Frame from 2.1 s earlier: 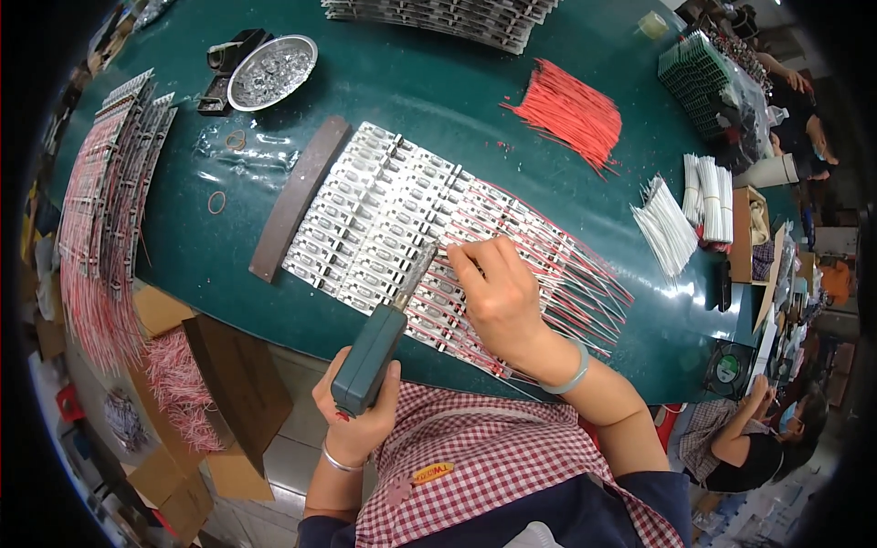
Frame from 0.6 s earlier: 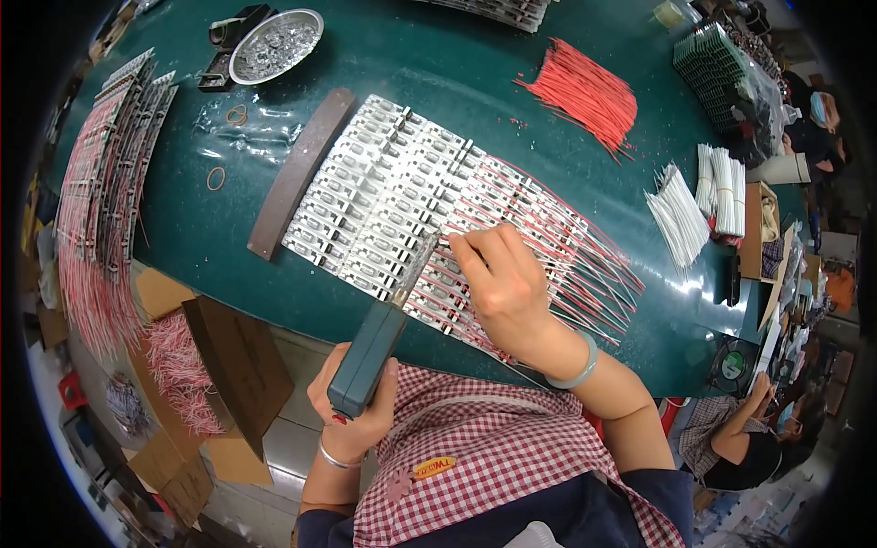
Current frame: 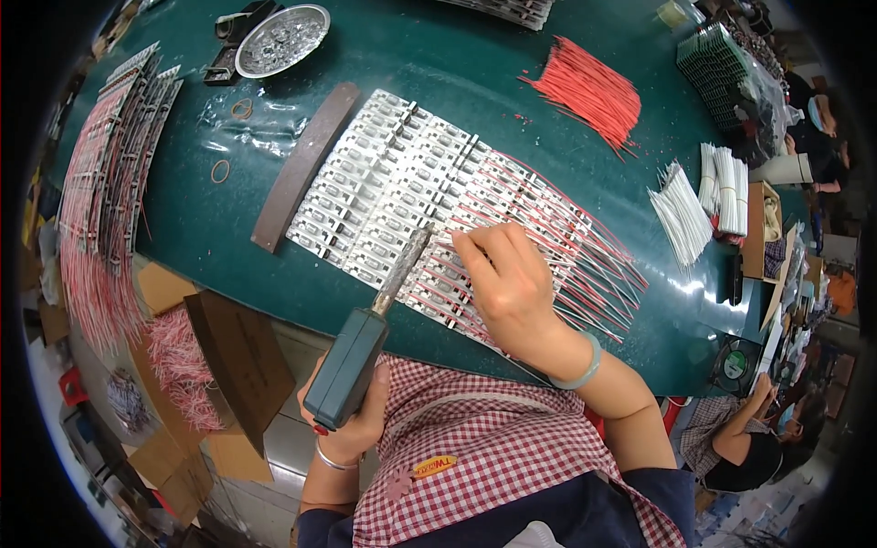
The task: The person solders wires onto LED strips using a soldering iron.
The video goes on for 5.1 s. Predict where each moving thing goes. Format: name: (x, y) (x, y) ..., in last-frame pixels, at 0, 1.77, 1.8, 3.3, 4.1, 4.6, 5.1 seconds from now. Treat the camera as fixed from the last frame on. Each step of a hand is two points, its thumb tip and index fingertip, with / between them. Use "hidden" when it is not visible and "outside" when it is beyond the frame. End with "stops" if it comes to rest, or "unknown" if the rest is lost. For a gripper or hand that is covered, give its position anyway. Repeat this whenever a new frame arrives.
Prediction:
teal soldering gun: (355, 353) (363, 364) (363, 364) (352, 378) (301, 357) (295, 308) (248, 275)
white LED strip panel with wires: (429, 216) (429, 216) (429, 216) (429, 216) (453, 228) (479, 239) (479, 239)
left hand: (379, 367)/(364, 346) (379, 381)/(369, 366) (380, 381)/(369, 367) (373, 394)/(361, 380) (343, 367)/(328, 353) (329, 323)/(315, 301) (290, 305)/(294, 270)
right hand: (478, 265)/(462, 234) (467, 278)/(450, 253) (467, 277)/(450, 253) (462, 286)/(446, 268) (454, 295)/(455, 282) (553, 220)/(549, 196) (522, 112)/(526, 105)

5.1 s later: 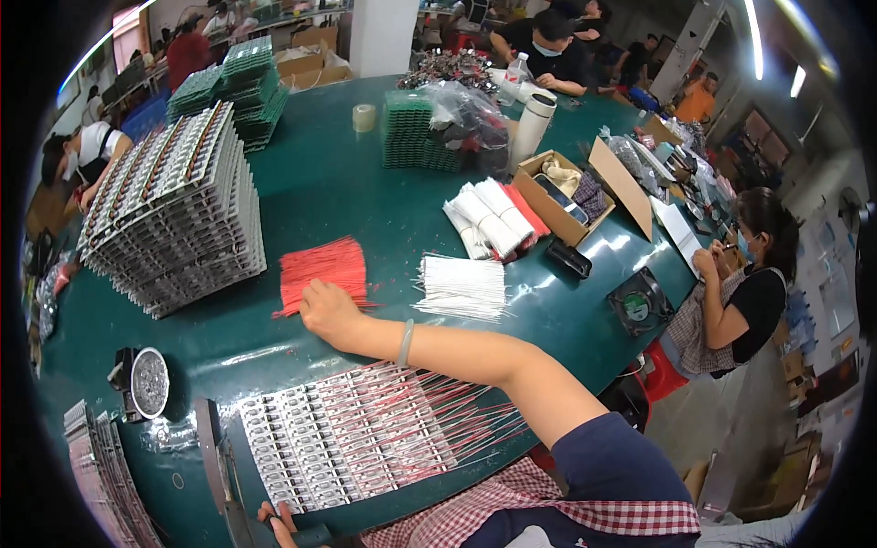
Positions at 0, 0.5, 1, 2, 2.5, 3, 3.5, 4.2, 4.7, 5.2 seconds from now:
teal soldering gun: (241, 529) (242, 520) (242, 516) outside outside outside outside outside outside outside
small bunch of red wires: hidden (338, 270) (327, 300) (392, 454) (393, 449) (336, 294) hidden hidden hidden hidden
small bunch of white wires: hidden hidden hidden hidden hidden hidden hidden (459, 274) (439, 283) (391, 413)
left hand: (282, 535)/(267, 513) (265, 511)/(250, 502) (262, 506)/(251, 498) outside outside outside outside outside outside outside
right hand: (310, 320)/(309, 313) (325, 282)/(320, 282) (326, 307)/(313, 308) (390, 463)/(366, 465) (394, 457)/(366, 457) (324, 304)/(315, 303) (463, 300)/(455, 284) (463, 282)/(452, 276) (436, 290)/(434, 291) (397, 413)/(371, 417)

